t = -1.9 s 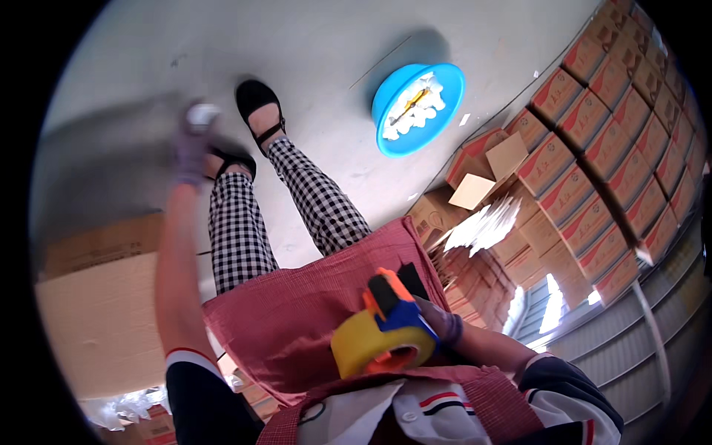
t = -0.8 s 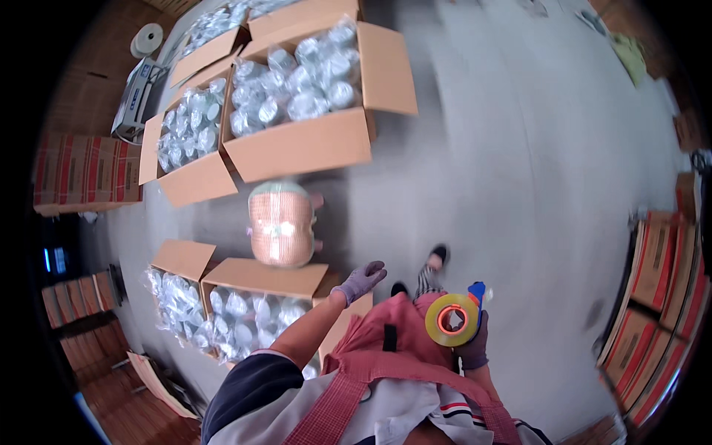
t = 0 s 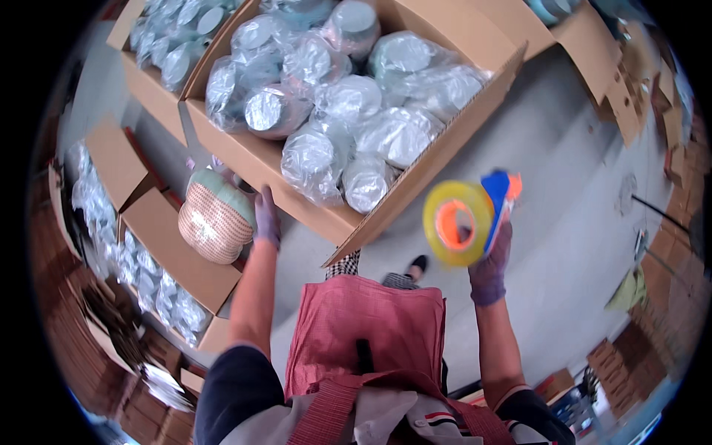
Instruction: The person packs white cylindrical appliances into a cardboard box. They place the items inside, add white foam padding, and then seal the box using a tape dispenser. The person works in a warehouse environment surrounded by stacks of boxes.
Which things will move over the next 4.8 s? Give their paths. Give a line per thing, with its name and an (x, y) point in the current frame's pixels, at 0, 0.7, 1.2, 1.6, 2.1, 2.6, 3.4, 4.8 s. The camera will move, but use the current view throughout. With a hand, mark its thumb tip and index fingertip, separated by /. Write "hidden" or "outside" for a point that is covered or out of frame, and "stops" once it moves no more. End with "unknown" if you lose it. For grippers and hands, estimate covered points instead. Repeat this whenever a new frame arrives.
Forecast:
blue and orange tape dispenser with yellow roll: (469, 219) (483, 173) (487, 174) (486, 171) (476, 154) (476, 167) (476, 188) (544, 120)
cardboard box with red print: (339, 122) (381, 165) (403, 233) (421, 214) (427, 194) (431, 179) (420, 215) (421, 198)
left hand: (273, 188)/(283, 191) (411, 236)/(410, 241) (348, 338)/(352, 316) (399, 286)/(385, 280) (427, 281)/(400, 302) (421, 226)/(394, 249) (439, 211)/(446, 195) (443, 176)/(409, 177)
right hand: (475, 231)/(487, 215) (502, 159)/(489, 161) (499, 166)/(493, 162) (499, 161)/(493, 157) (484, 130)/(482, 135) outside/(434, 5) (485, 183)/(478, 169) (531, 109)/(546, 112)

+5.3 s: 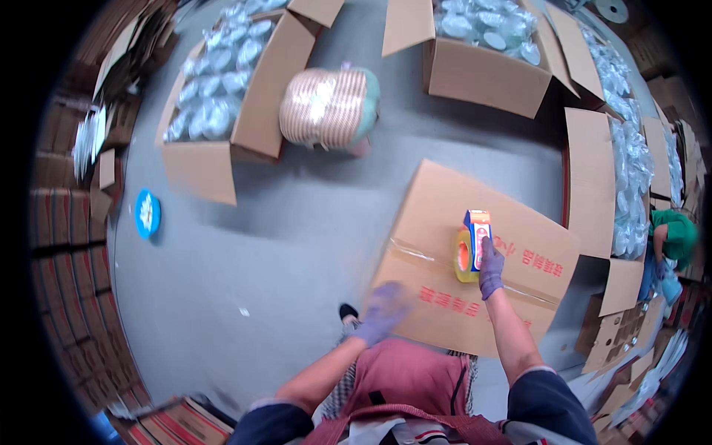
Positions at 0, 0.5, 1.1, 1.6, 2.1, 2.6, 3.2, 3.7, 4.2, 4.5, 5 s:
blue and orange tape dispenser with yellow roll: (473, 246) (474, 264) (475, 279) (424, 243) (417, 99) (413, 27) (440, 81) (459, 130) (427, 141) (401, 137) (417, 126)
cardboard box with red print: (484, 53) (484, 53) (484, 53) (484, 53) (484, 53) (484, 53) (484, 53) (484, 53) (484, 53) (484, 53) (445, 31)
small stool with woven cushion: (329, 109) (329, 109) (335, 91) outside outside outside hidden hidden outside stops
white foam sheet: hidden (333, 80) (333, 80) (333, 80) (333, 80) (333, 80) (333, 80) (350, 81) (460, 9) (482, 40) (463, 34)
left hand: (406, 308)/(400, 287) (296, 159)/(301, 173) (302, 97)/(315, 112) outside outside outside (332, 84)/(326, 99) (344, 81)/(350, 88) outside/(445, 4) (475, 33)/(477, 29) (423, 41)/(424, 58)
right hand: (489, 235)/(482, 240) (497, 258)/(487, 261) (495, 259)/(486, 279) (460, 232)/(442, 241) (446, 87)/(430, 112) (434, 17)/(437, 40) (490, 101)/(487, 126) (468, 115)/(465, 137) (444, 131)/(431, 155) (421, 136)/(404, 149) (435, 131)/(420, 134)

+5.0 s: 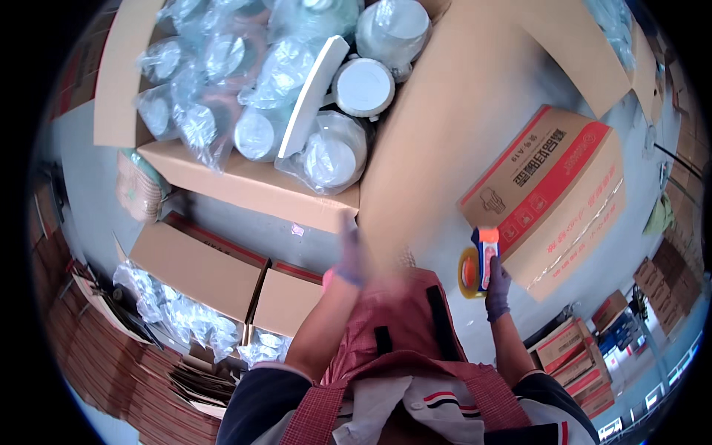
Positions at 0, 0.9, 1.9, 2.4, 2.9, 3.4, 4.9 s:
blue and orange tape dispenser with yellow roll: (478, 265) (372, 78) (425, 83) outside outside (371, 81) (523, 61)
cardboard box with red print: (284, 111) (287, 87) (329, 100) (339, 75) (351, 97) (343, 102) (362, 108)
left hand: (353, 207)/(374, 202) (329, 180)/(330, 187) (221, 289)/(239, 260) (322, 148)/(279, 158) (319, 156)/(277, 165) (307, 104)/(280, 141) (345, 62)/(301, 53)
right hand: (494, 258)/(486, 264) (382, 48)/(376, 65) (436, 61)/(440, 74) outside outside (385, 71)/(385, 60) (504, 43)/(522, 51)

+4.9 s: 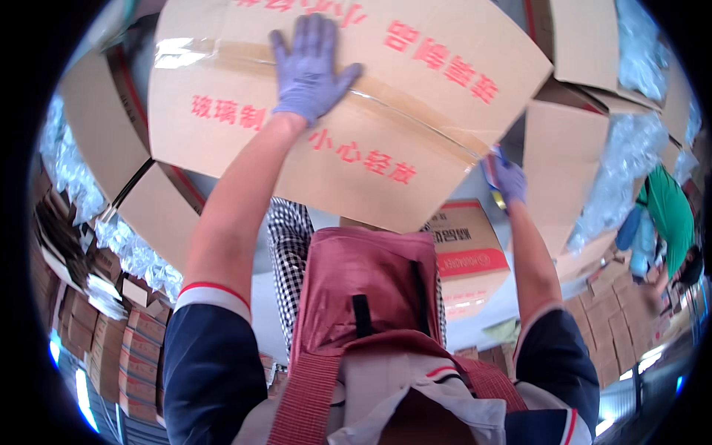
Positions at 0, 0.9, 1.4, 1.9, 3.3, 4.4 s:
blue and orange tape dispenser with yellow roll: (494, 178) (257, 258) (183, 291) (189, 285) (249, 304) (301, 246)
cardboard box with red print: (334, 100) (329, 70) stops
cardboard box with red print: (150, 228) (189, 219) (164, 257) (178, 251) (217, 279) (227, 249)
left hand: (357, 64)/(331, 21) (253, 268)/(254, 265) (207, 295)/(202, 291) (160, 271)/(164, 265) (174, 285)/(168, 279) (206, 285)/(192, 288)
right hand: (496, 155)/(503, 170) (242, 259)/(260, 260) (179, 294)/(182, 284) (186, 290)/(191, 287) (249, 314)/(255, 305) (293, 249)/(294, 236)

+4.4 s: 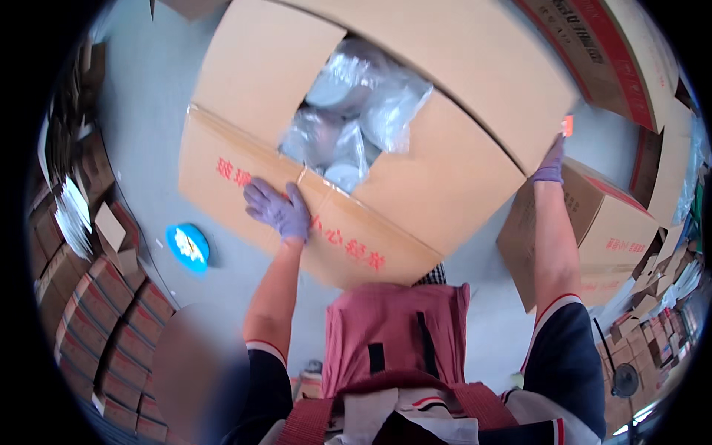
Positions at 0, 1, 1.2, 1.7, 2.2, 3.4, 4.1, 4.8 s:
blue and orange tape dispenser with yellow roll: (566, 127) (357, 214) (326, 205) (235, 143) (459, 284) (307, 129) (287, 236) hidden
cardboard box with red print: (362, 139) (332, 154) (332, 154) (332, 154) (328, 156) (357, 140) stops
left hand: (293, 186)/(256, 181) (298, 152)/(317, 154) (288, 159)/(301, 163) (207, 86)/(200, 89) (361, 181)/(344, 142) (109, 181)/(112, 173) (161, 11)/(167, 20) unknown
right hand: (548, 131)/(541, 122) (366, 222)/(378, 213) (326, 214)/(348, 198) (220, 142)/(262, 142) (457, 291)/(476, 282) (312, 118)/(325, 133) (301, 236)/(300, 239) unknown

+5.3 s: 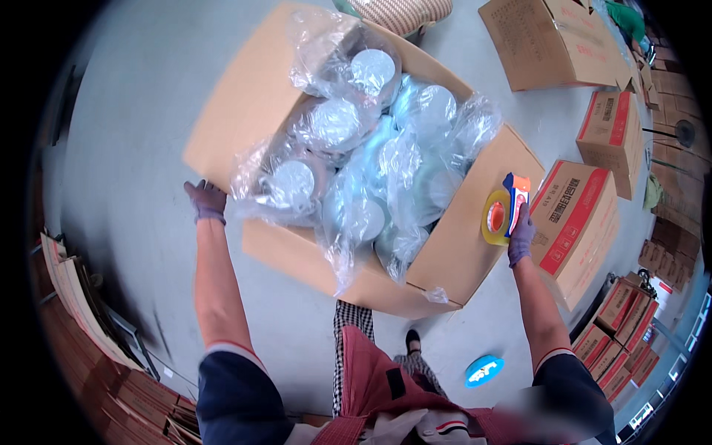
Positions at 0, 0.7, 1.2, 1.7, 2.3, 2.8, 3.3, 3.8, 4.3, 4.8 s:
blue and orange tape dispenser with yellow roll: (505, 211) (507, 216) (555, 186) (530, 160) (544, 149) (501, 203) (469, 212) (472, 213) (461, 216) (368, 144)
cardboard box with red print: (362, 167) (377, 214) (393, 189) (388, 181) (394, 182) stops
left hand: (184, 179)/(202, 165) (191, 204)/(218, 208) (403, 191)/(368, 174) (365, 207)/(339, 192) (431, 234)/(427, 205) (406, 194)/(398, 163) (447, 185)/(449, 187) (397, 160)/(404, 165) (417, 194)/(429, 196) (286, 105)/(269, 110)
right hand: (525, 202)/(513, 208) (526, 214)/(513, 216) (569, 184)/(558, 184) (536, 153)/(529, 157) (549, 160)/(550, 151) (519, 206)/(509, 205) (484, 216)/(481, 202) (484, 217)/(481, 204) (472, 229)/(471, 205) (364, 136)/(389, 153)

